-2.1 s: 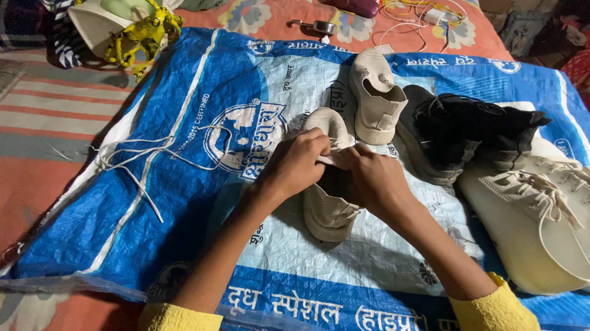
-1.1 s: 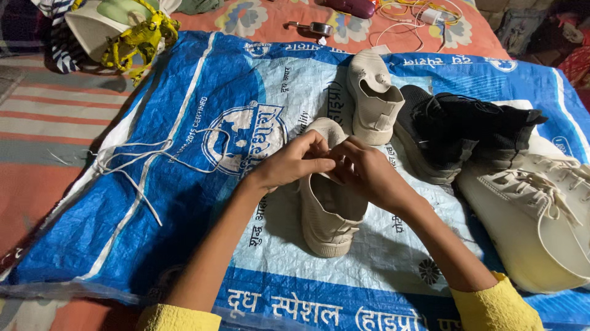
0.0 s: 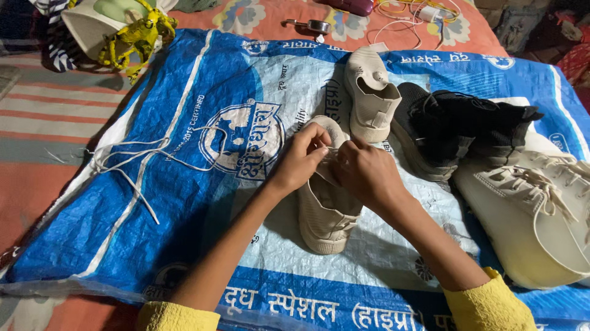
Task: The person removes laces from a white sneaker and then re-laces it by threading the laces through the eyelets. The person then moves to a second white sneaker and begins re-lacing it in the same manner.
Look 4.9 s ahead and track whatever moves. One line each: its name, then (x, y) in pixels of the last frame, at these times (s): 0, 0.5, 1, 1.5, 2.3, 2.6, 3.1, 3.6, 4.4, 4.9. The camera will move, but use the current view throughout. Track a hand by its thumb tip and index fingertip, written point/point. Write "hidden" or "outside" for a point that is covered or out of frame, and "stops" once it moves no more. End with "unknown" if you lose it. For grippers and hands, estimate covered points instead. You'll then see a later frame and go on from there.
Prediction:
right hand: (331, 166)/(347, 157) (338, 162)/(345, 159) (335, 159)/(341, 152) (340, 156)/(340, 151) (360, 139)/(362, 131) (335, 164)/(331, 149) (338, 165)/(340, 154) (370, 134)/(369, 128) (369, 132)/(379, 123) (339, 168)/(332, 152)

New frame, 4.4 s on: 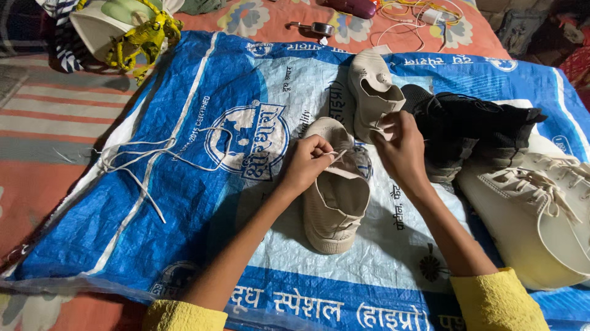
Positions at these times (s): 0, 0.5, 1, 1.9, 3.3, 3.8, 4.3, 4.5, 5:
white shoelace: (342, 152) (336, 151) (337, 151) (346, 151) (336, 152) (336, 149) (329, 151) (330, 151) (327, 140)
left hand: (332, 156)/(330, 154) (326, 157)/(330, 152) (326, 156)/(331, 150) (330, 155)/(330, 153) (327, 143)/(321, 149) (331, 154)/(331, 148) (331, 160)/(340, 153) (335, 157)/(339, 155) (333, 139)/(333, 140)
right hand: (373, 133)/(382, 125) (343, 169)/(336, 154) (347, 159)/(347, 151) (394, 120)/(398, 120) (345, 165)/(347, 156) (347, 160)/(349, 148) (346, 155)/(345, 145) stops

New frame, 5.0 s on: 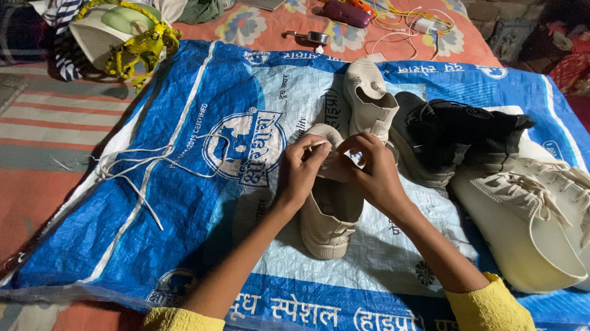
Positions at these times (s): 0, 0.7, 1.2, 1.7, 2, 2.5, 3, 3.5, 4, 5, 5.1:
white shoelace: (323, 146) (327, 146) (326, 150) (323, 151) (321, 146) (317, 145) (303, 152) (302, 157) (295, 164) (314, 164) (314, 164)
left hand: (328, 145)/(328, 146) (328, 146)/(329, 149) (328, 167)/(337, 150) (328, 164)/(326, 150) (328, 145)/(329, 147) (325, 136)/(330, 140) (295, 131)/(301, 133) (289, 133)/(294, 134) (278, 134)/(276, 128) (310, 147)/(299, 134) (320, 151)/(309, 136)
right hand: (340, 159)/(340, 152) (341, 163)/(341, 155) (348, 158)/(345, 145) (340, 157)/(341, 144) (333, 165)/(338, 148) (335, 167)/(333, 155) (326, 173)/(328, 163) (325, 175)/(329, 165) stops

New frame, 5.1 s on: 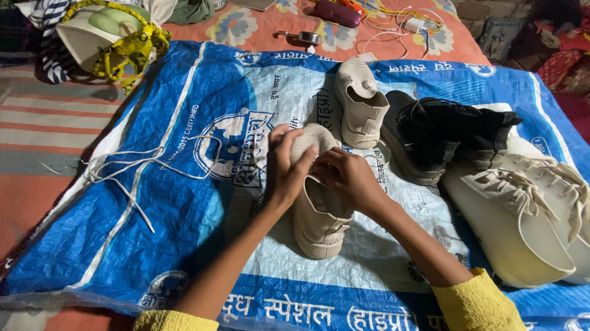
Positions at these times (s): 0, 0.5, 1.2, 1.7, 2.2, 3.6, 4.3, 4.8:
white shoelace: (308, 163) (312, 162) (317, 159) (323, 158) stops
left hand: (313, 150)/(302, 135) (320, 162)/(314, 145) (318, 163)/(322, 156) (311, 165)/(317, 157) (317, 170)/(317, 153) (308, 182)/(308, 165) (311, 176)/(309, 160) (308, 173)/(310, 165)
right hand: (319, 172)/(318, 166) (321, 178)/(324, 166) (324, 171)/(321, 158) (331, 175)/(332, 154) (339, 168)/(344, 165) (327, 168)/(331, 159) (328, 170)/(330, 151) (327, 170)/(330, 160)

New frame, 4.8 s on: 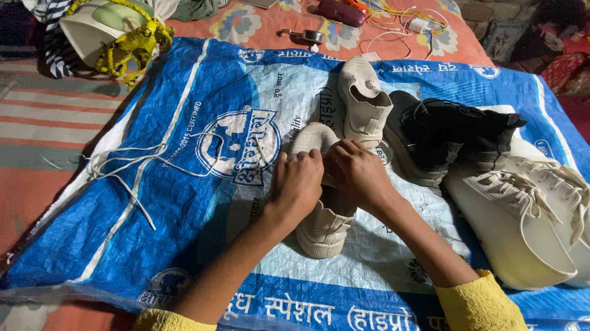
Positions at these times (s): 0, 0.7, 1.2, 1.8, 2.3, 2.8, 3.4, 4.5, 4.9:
left hand: (310, 171)/(313, 163) (311, 177)/(309, 151) (314, 178)/(314, 164) (315, 178)/(317, 156) stops
right hand: (329, 169)/(332, 158) (339, 155)/(342, 144) (330, 165)/(331, 157) (343, 154)/(350, 150) (348, 158)/(353, 145) (332, 170)/(334, 159) (347, 156)/(352, 151) (328, 177)/(331, 148) (328, 180)/(331, 163)

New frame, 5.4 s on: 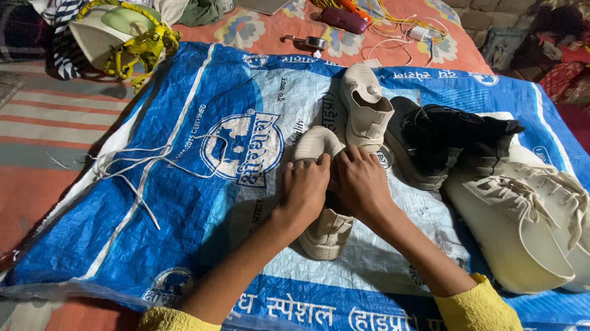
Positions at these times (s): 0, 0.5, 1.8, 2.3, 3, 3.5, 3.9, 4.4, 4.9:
white shoelace: (338, 163) (340, 162) (341, 164) (343, 168) (344, 169) (346, 169) (350, 159) stops
left hand: (317, 178)/(322, 164) (317, 177)/(321, 156) (317, 175)/(319, 160) (317, 173)/(320, 159) (318, 177)/(320, 161) (318, 178)/(321, 161) (317, 179)/(322, 159) (313, 184)/(319, 163) (327, 189)/(327, 168)
right hand: (331, 179)/(342, 163) (348, 156)/(355, 155) (351, 180)/(354, 173) (355, 183)/(353, 183) (358, 202)/(354, 175) (357, 177)/(357, 177) (373, 149)/(375, 148) (369, 140)/(369, 138) (371, 133)/(373, 135)

